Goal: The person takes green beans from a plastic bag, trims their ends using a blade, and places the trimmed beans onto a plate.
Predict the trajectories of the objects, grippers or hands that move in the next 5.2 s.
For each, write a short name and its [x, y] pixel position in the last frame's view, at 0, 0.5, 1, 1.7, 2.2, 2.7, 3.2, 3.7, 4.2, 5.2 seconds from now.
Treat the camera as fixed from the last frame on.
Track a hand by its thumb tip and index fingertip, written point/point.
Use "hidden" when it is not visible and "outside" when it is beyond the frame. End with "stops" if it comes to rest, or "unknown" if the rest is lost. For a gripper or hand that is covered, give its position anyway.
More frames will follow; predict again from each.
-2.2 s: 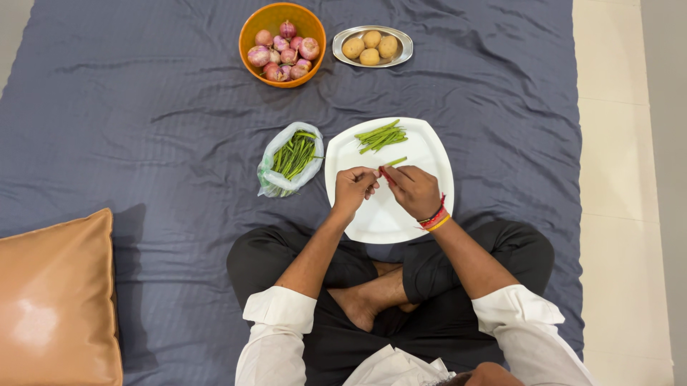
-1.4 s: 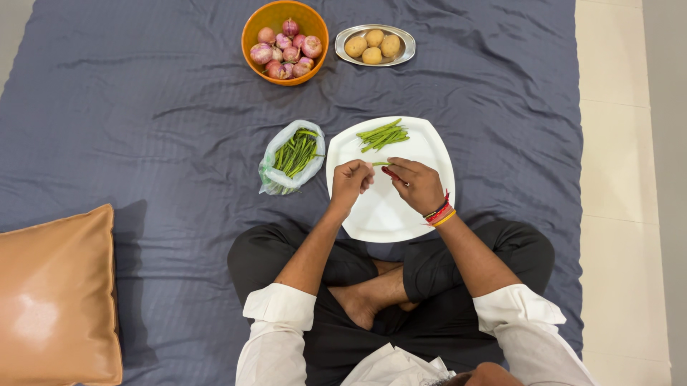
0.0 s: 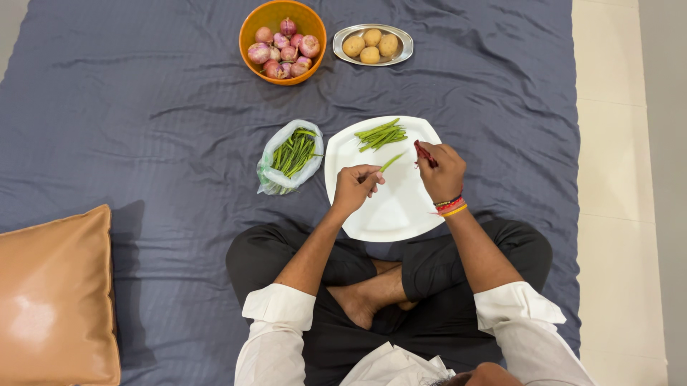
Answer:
small dark red cloth: [423, 153] [417, 157] [406, 165] [418, 157] [401, 166] [388, 176] [403, 170] [413, 157] [402, 179] [381, 195]
single green bean: [389, 163] [393, 166] [389, 168] [390, 164] [389, 170] [391, 166] [385, 167] [385, 166] [380, 168] [375, 157]
right hand: [423, 152]/[422, 141] [416, 155]/[412, 146] [404, 165]/[402, 156] [420, 156]/[417, 145] [400, 166]/[396, 156] [387, 180]/[385, 166] [402, 170]/[396, 157] [414, 160]/[411, 147] [402, 181]/[401, 180] [383, 191]/[372, 191]

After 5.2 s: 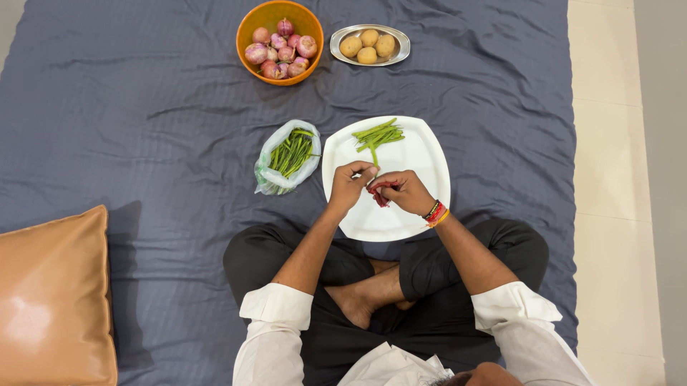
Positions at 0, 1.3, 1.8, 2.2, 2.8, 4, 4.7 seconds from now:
small dark red cloth: [380, 194] [408, 165] [393, 175] [388, 178] [400, 181] [391, 194] [388, 194]
single green bean: [374, 157] [390, 173] [393, 182] [375, 171] [360, 156] hidden hidden
left hand: [376, 171]/[379, 170] [377, 175]/[376, 171] [380, 180]/[378, 182] [372, 173]/[371, 173] [352, 163]/[352, 163] [374, 132]/[367, 119] [380, 147]/[383, 130]
right hand: [381, 190]/[370, 190] [407, 162]/[402, 158] [392, 172]/[383, 175] [393, 174]/[385, 177] [401, 181]/[398, 179] [397, 194]/[391, 197] [395, 194]/[390, 196]

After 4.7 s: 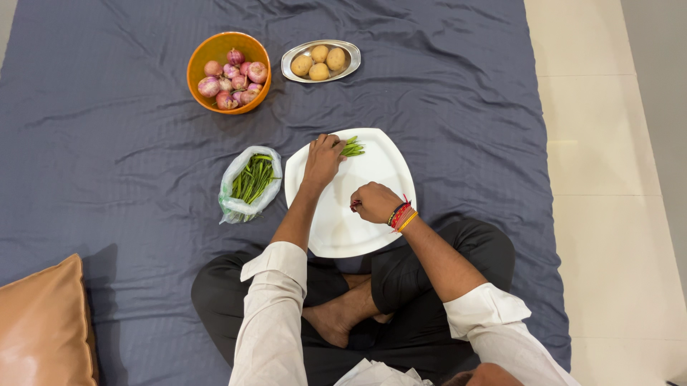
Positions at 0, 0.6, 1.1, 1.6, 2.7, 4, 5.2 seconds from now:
small dark red cloth: [354, 206] [354, 205] [354, 206] [354, 207] [354, 182] [354, 194] [361, 186]
left hand: [345, 158]/[345, 142] [339, 157]/[336, 146] [339, 153]/[338, 146] [340, 155]/[344, 141] [349, 189]/[345, 190] [344, 189]/[343, 185] [244, 175]/[245, 173]
right hand: [360, 206]/[356, 208] [360, 205]/[355, 208] [359, 206]/[356, 209] [360, 207]/[356, 210] [355, 181]/[345, 173] [357, 186]/[348, 184] [365, 176]/[358, 175]

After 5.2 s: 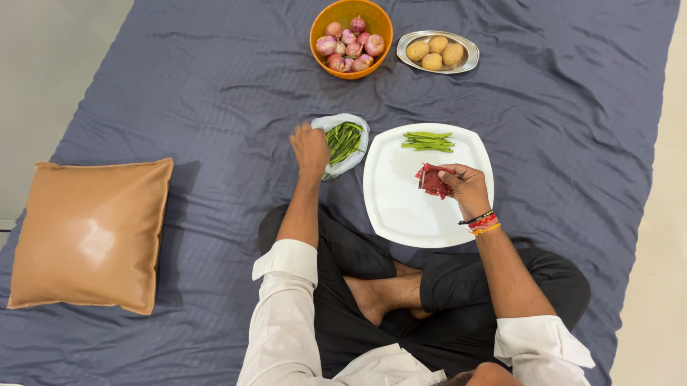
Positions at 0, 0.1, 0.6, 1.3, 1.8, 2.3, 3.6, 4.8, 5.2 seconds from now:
small dark red cloth: [434, 180] [434, 180] [436, 179] [440, 176] [422, 166] [407, 168] [432, 159] [447, 154] [417, 167]
single green bean: hidden hidden hidden [389, 134] [416, 164] [414, 166] [408, 166] stops
left hand: [323, 140]/[324, 138] [319, 139]/[319, 139] [333, 142]/[324, 144] [374, 148]/[377, 145] [405, 171]/[409, 168] stops
right hand: [441, 172]/[434, 169] [441, 172]/[434, 169] [444, 172]/[438, 168] [441, 174]/[439, 166] [425, 170]/[421, 157] [411, 175]/[405, 163] [435, 163]/[433, 149] [451, 157]/[449, 143] [420, 176]/[418, 163]

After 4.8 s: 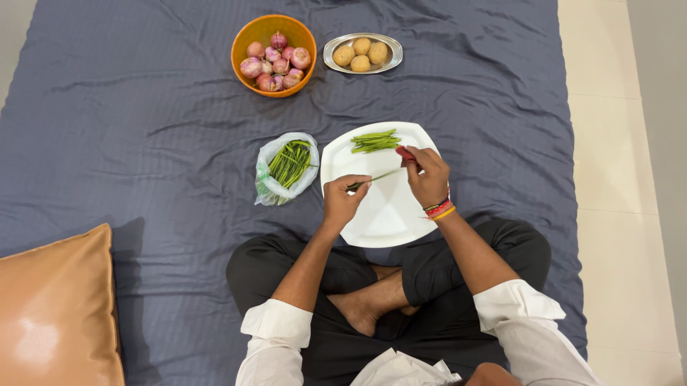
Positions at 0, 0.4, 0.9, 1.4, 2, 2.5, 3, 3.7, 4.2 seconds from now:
small dark red cloth: [406, 155] [379, 173] [376, 176] [407, 154] [413, 162] [376, 174] [408, 155] [389, 167] [403, 164]
right hand: [410, 157]/[406, 145] [384, 182]/[379, 169] [381, 185]/[377, 172] [418, 157]/[409, 149] [414, 157]/[410, 152] [382, 180]/[375, 166] [415, 157]/[415, 148] [394, 172]/[385, 161] [403, 162]/[399, 155]

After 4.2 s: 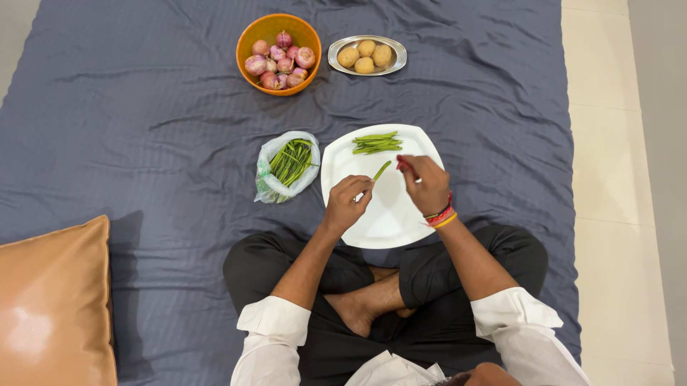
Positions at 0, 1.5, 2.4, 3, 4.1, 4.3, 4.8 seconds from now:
small dark red cloth: [405, 166] [400, 168] [408, 159] [402, 170] [384, 182] [375, 188] [374, 193]
single green bean: [377, 176] [362, 168] [369, 179] [373, 176] [376, 193] [375, 191] [368, 189]
left hand: [369, 187]/[370, 183] [358, 177]/[359, 175] [364, 187]/[365, 182] [366, 186]/[367, 179] [370, 193]/[374, 189] [366, 188]/[360, 176] [362, 187]/[353, 172]
right hand: [404, 164]/[401, 157] [400, 169]/[396, 162] [407, 161]/[405, 151] [402, 171]/[400, 164] [391, 177]/[382, 173] [384, 185]/[372, 182] [378, 189]/[370, 192]

